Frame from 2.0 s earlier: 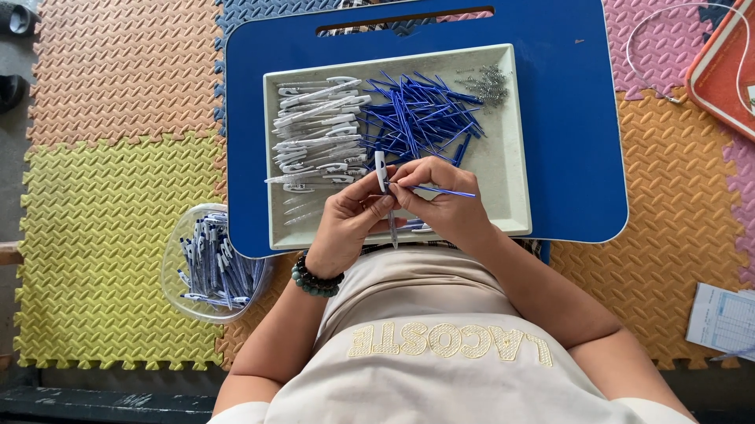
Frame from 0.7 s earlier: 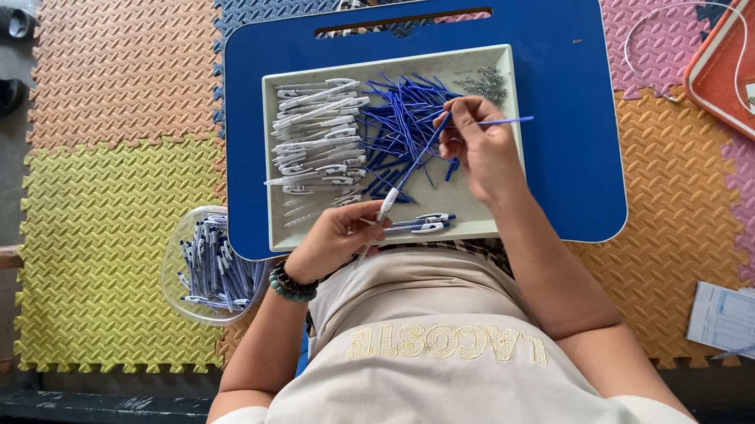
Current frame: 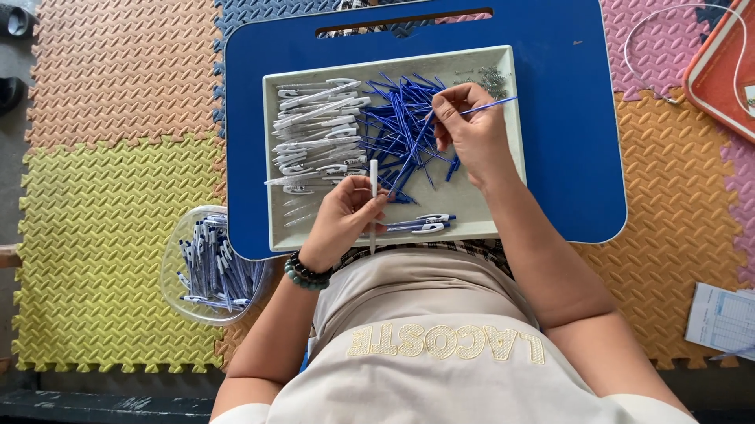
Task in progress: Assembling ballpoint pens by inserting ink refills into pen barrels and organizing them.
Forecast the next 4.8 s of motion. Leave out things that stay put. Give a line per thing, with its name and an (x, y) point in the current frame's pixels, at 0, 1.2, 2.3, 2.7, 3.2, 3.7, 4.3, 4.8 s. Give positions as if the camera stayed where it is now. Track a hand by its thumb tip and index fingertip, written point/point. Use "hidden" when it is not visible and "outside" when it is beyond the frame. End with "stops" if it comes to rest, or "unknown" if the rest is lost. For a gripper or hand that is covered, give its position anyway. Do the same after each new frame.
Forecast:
clear pen barrel with white clip: (413, 220) (413, 220) (393, 184) (398, 190) (397, 188) (396, 198) (394, 219) (396, 216)
thin blue ink refill: (479, 108) (524, 59) (467, 140) (448, 170) (431, 201) hidden hidden hidden
blue pen plunger: hidden hidden hidden hidden hidden hidden (459, 124) (414, 166)
left hand: (383, 198)/(380, 187) (305, 135)/(324, 115) (399, 192)/(397, 159) (404, 197)/(398, 165) (402, 195)/(391, 165) (403, 203)/(399, 173) (396, 228)/(403, 200) (400, 202)/(411, 182)
right hand: (435, 96)/(437, 104) (505, 62)/(509, 70) (420, 161)/(432, 154) (401, 178)/(414, 171) (401, 186)/(401, 185) (415, 151)/(424, 126) (477, 91)/(466, 102) (418, 160)/(391, 182)

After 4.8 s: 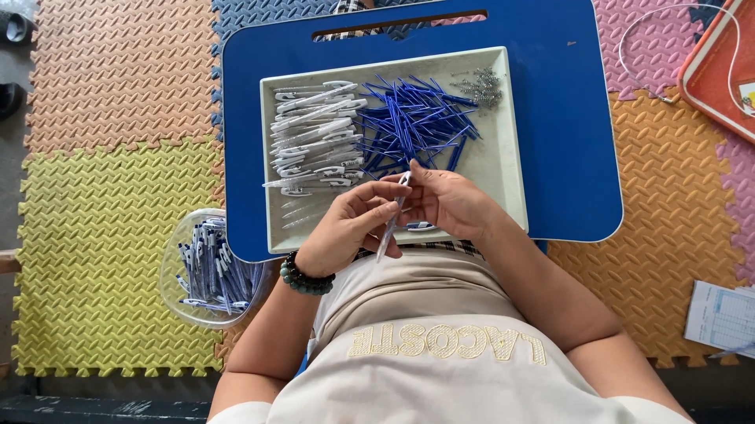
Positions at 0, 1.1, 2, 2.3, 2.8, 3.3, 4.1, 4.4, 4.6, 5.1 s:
clear pen barrel with white clip: (393, 217) (311, 166) hidden hidden hidden hidden hidden hidden hidden hidden
clear pen barrel with white clip: (410, 227) (410, 227) (401, 224) (400, 217) (392, 189) (392, 190) (393, 191) (392, 189) (391, 194) (394, 210)
thin blue ink refill: hidden (512, 89) (526, 75) (540, 69) (462, 135) (440, 174) (439, 188) (426, 216) (442, 190) (457, 155)
left hand: (397, 203)/(407, 183) (305, 170)/(311, 164) (409, 226)/(413, 221) (405, 218)/(407, 215) (393, 192)/(391, 163) (395, 196)/(389, 166) (397, 194)/(388, 163) (395, 191)/(386, 162) (395, 194)/(391, 167) (399, 212)/(402, 184)
right hand: (414, 162)/(388, 184) (519, 82)/(507, 84) (524, 64)/(517, 69) (551, 58)/(529, 67) (441, 131)/(447, 132) (405, 180)/(419, 172) (398, 181)/(411, 180) (395, 190)/(398, 192) (398, 180)/(407, 178) (411, 158)/(412, 165)

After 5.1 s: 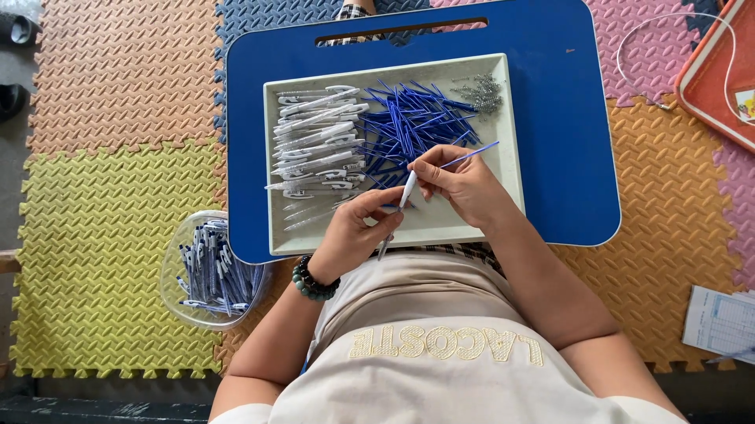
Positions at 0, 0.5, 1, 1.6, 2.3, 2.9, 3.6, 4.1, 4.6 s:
clear pen barrel with white clip: (396, 213) (396, 199) (396, 194) (395, 192) (397, 203) (394, 220) (379, 214) (381, 211) (376, 223)
thin blue ink refill: (458, 159) (453, 165) (451, 184) (439, 206) (471, 141) (493, 125) hidden hidden (437, 155)
blue pen plunger: hidden hidden hidden hidden (420, 157) (442, 133) hidden hidden hidden
left hand: (401, 216)/(403, 188) (400, 203)/(396, 170) (401, 198)/(397, 166) (398, 194)/(390, 161) (401, 211)/(403, 183) (396, 221)/(405, 197) (381, 209)/(387, 181) (392, 189)/(397, 186) (391, 201)/(399, 192)
right hand: (413, 162)/(414, 169) (406, 180)/(415, 172) (402, 187)/(415, 180) (401, 186)/(408, 190) (424, 138)/(421, 144) (457, 116)/(444, 115) (428, 143)/(438, 120) (414, 171)/(392, 174) (435, 155)/(422, 146)

